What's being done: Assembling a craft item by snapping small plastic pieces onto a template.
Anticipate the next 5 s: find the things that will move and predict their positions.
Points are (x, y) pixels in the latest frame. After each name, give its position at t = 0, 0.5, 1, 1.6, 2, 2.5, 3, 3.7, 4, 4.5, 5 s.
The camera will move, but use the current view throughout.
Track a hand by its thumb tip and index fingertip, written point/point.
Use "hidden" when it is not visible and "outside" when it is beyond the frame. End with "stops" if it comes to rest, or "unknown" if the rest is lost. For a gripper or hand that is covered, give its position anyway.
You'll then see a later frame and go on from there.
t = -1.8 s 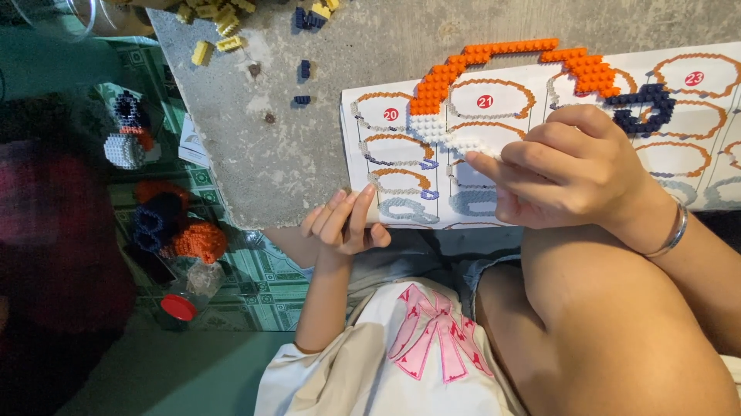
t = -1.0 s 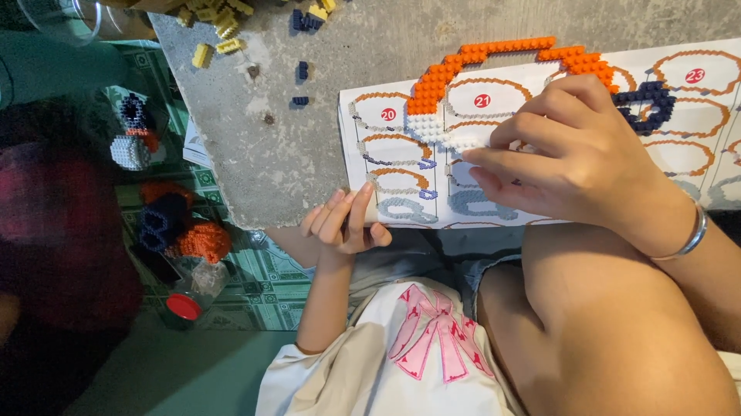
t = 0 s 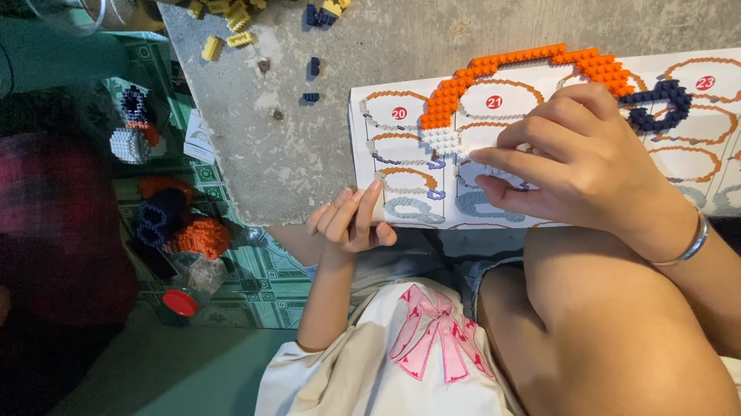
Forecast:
left hand: (380, 234)/(372, 189) (380, 233)/(374, 191) (380, 232)/(374, 192) (381, 234)/(374, 190) (382, 233)/(375, 191) (382, 231)/(373, 201) (378, 234)/(381, 205) (380, 232)/(382, 203) stops
right hand: (477, 167)/(480, 154) (475, 168)/(478, 151) (476, 167)/(478, 153) (478, 166)/(485, 153) (475, 170)/(508, 147) (475, 161)/(491, 145) (489, 185)/(498, 175) (498, 191)/(513, 178) (497, 193)/(509, 181) (524, 196)/(526, 190) (516, 208)/(517, 186)

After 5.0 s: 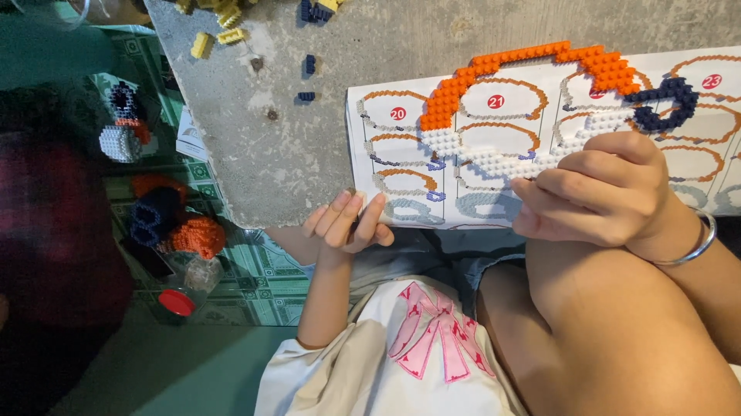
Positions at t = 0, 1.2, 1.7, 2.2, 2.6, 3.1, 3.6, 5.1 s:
right hand: (518, 211)/(518, 189) (514, 194)/(514, 189) (521, 215)/(521, 190) (526, 201)/(513, 182) (511, 200)/(510, 181) (514, 196)/(503, 183) (521, 209)/(499, 180) (516, 186)/(489, 176)

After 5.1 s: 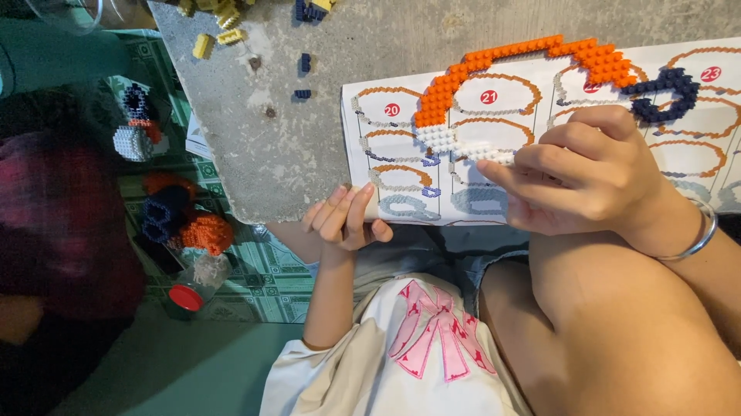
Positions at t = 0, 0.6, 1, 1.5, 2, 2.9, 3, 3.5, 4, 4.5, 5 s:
right hand: (508, 180)/(482, 170) (509, 188)/(482, 169) (496, 176)/(485, 176) (500, 166)/(480, 167) (496, 171)/(485, 168) (497, 179)/(488, 176) (501, 176)/(488, 176) (498, 164)/(494, 166) (486, 167)/(486, 169) (486, 173)/(484, 175) (481, 169)/(488, 172)

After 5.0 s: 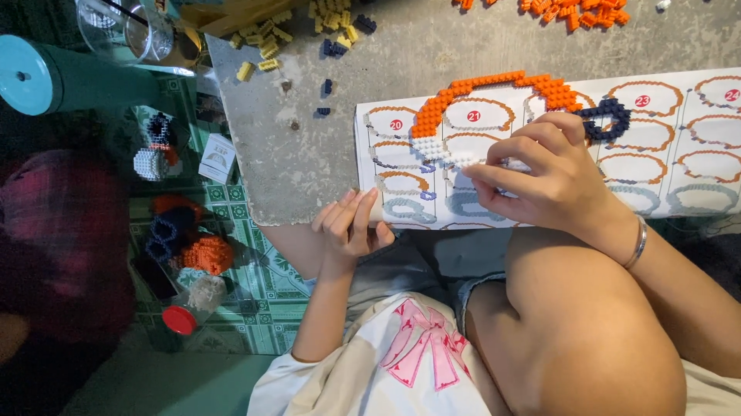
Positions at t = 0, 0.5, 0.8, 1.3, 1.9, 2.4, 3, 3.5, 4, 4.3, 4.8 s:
right hand: (468, 168)/(474, 169) (470, 168)/(473, 170) (469, 167)/(474, 170) (472, 166)/(472, 168) (473, 166)/(458, 165) (474, 166)/(457, 165) (472, 168)/(467, 158) (479, 163)/(457, 162) stops

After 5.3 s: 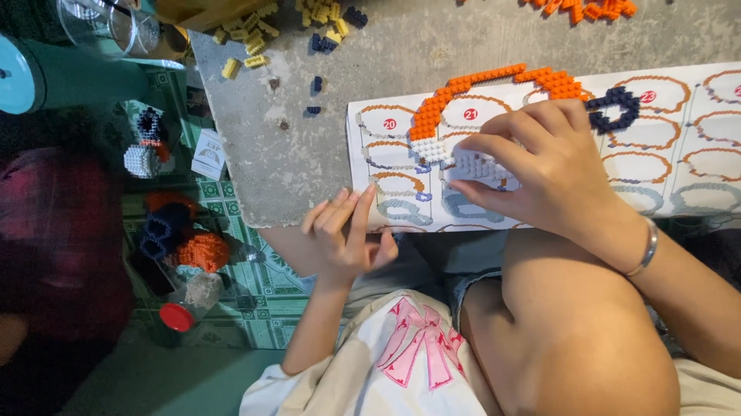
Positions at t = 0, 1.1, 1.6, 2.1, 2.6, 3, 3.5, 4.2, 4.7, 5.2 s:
left hand: (387, 232)/(367, 193) (437, 173)/(441, 146) (431, 168)/(439, 143) (430, 166)/(438, 142) stops
right hand: (449, 172)/(466, 145) (459, 158)/(468, 153) (450, 166)/(460, 161) (451, 171)/(465, 161) (452, 169)/(464, 160) (452, 169)/(461, 160) stops

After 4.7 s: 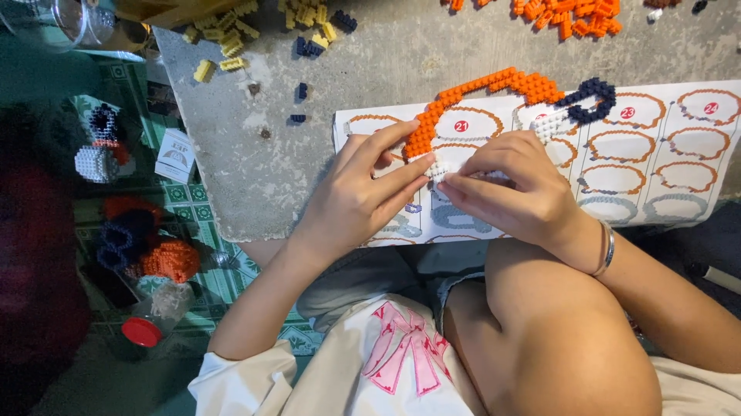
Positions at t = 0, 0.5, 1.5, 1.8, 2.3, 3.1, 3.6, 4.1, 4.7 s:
right hand: (442, 184)/(452, 179) (443, 180)/(454, 181) (441, 181)/(460, 159) (443, 182)/(460, 165) (443, 180)/(461, 163) (445, 171)/(460, 167) (450, 182)/(457, 170) (451, 178)/(449, 180) (444, 173)/(458, 188)

